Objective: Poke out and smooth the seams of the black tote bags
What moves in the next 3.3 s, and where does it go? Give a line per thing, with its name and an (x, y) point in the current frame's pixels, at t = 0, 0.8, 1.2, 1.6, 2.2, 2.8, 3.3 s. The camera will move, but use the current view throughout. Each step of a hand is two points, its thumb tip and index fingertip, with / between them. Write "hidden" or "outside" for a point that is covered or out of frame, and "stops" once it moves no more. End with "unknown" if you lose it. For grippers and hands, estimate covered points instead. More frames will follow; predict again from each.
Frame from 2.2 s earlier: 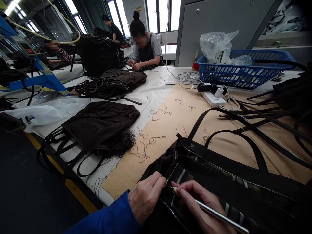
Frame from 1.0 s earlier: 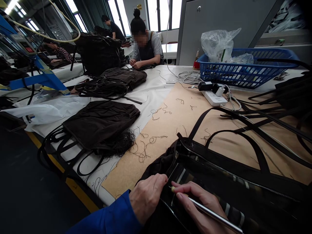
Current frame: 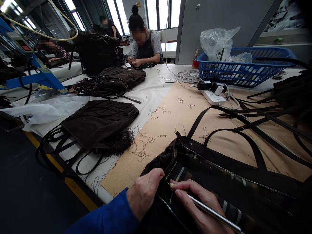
silver pen-shaped seam tool with yellowish tip: (204, 207) outside (270, 225) (253, 213) (245, 210) (243, 210) outside
black tote bag with plaid panel: (225, 190) (229, 203) (244, 202) (226, 197) (228, 198) (228, 198) (257, 215)
left hand: (160, 177)/(165, 179) (197, 184)/(201, 187) (183, 150)/(194, 139) (193, 179)/(197, 183) (195, 172)/(197, 179) (195, 172)/(196, 179) (217, 145)/(209, 148)
right hand: (177, 189)/(172, 191) (261, 191)/(241, 188) (233, 190)/(220, 194) (224, 183)/(214, 190) (214, 185)/(206, 189) (213, 187)/(205, 188) outside

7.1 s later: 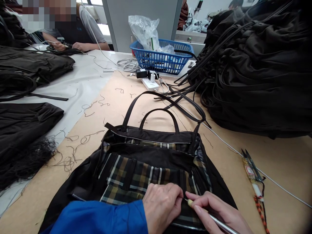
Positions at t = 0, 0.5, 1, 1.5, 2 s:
silver pen-shaped seam tool with yellowish tip: hidden hidden (217, 203) (212, 194) (209, 191)
left hand: (174, 197)/(180, 200) (174, 197)/(179, 199) (173, 168)/(179, 158) (176, 171)/(178, 173) (176, 170)/(179, 171)

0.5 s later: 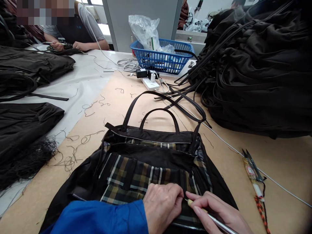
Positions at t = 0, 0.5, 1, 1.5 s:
silver pen-shaped seam tool with yellowish tip: hidden (218, 203) (212, 194) (209, 191)
black tote bag with plaid panel: (149, 185) (148, 183) (148, 178) (150, 178)
left hand: (174, 197)/(180, 199) (173, 168)/(179, 158) (176, 171)/(179, 173) (176, 170)/(179, 171)

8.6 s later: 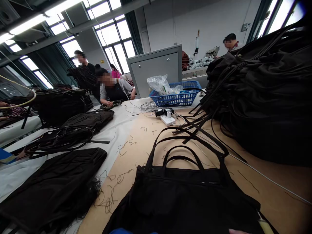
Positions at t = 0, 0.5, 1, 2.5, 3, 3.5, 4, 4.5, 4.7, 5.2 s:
black tote bag with plaid panel: hidden (185, 211) (185, 212) (187, 218) (187, 218) (187, 217) stops

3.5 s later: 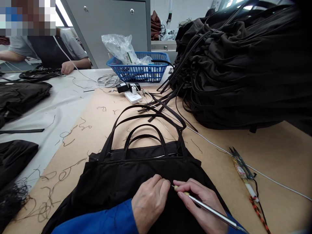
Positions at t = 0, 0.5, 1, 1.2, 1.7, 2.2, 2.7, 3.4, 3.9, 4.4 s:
silver pen-shaped seam tool with yellowish tip: (203, 205) (203, 205) (203, 205) (203, 205) (203, 205) (210, 202) (201, 173) (196, 173) (196, 173) (199, 174)
black tote bag with plaid panel: (141, 195) (141, 194) (141, 194) (142, 194) (141, 194) (141, 193) (139, 183) stops
left hand: (164, 186)/(168, 193) (164, 185)/(170, 190) (163, 185)/(168, 191) (163, 186)/(170, 190) (164, 187)/(170, 190) (167, 196)/(174, 186) (163, 160)/(171, 157) (164, 161)/(167, 163) (163, 161)/(167, 163) (145, 148)/(155, 145)
right hand: (180, 192)/(176, 195) (180, 191)/(176, 195) (180, 190)/(176, 195) (181, 191)/(177, 196) (180, 192)/(176, 195) (186, 184)/(183, 190) (176, 159)/(176, 166) (175, 162)/(173, 167) (175, 163)/(172, 166) (176, 161)/(175, 168)

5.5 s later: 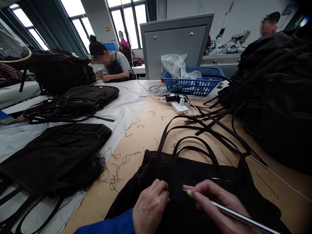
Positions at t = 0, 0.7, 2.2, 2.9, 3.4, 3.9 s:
silver pen-shaped seam tool with yellowish tip: (225, 210) (200, 205) (206, 200) (200, 177) stops
black tote bag with plaid panel: (193, 201) (190, 201) (189, 201) (188, 191) stops
left hand: (165, 196)/(169, 200) (163, 190)/(166, 195) (161, 199)/(163, 202) (165, 170)/(170, 173) (166, 171)/(171, 176) (166, 168)/(171, 172)
right hand: (194, 193)/(193, 201) (177, 192)/(177, 201) (183, 188)/(181, 192) (179, 167)/(179, 176) (179, 167)/(179, 175) (179, 169)/(177, 174)

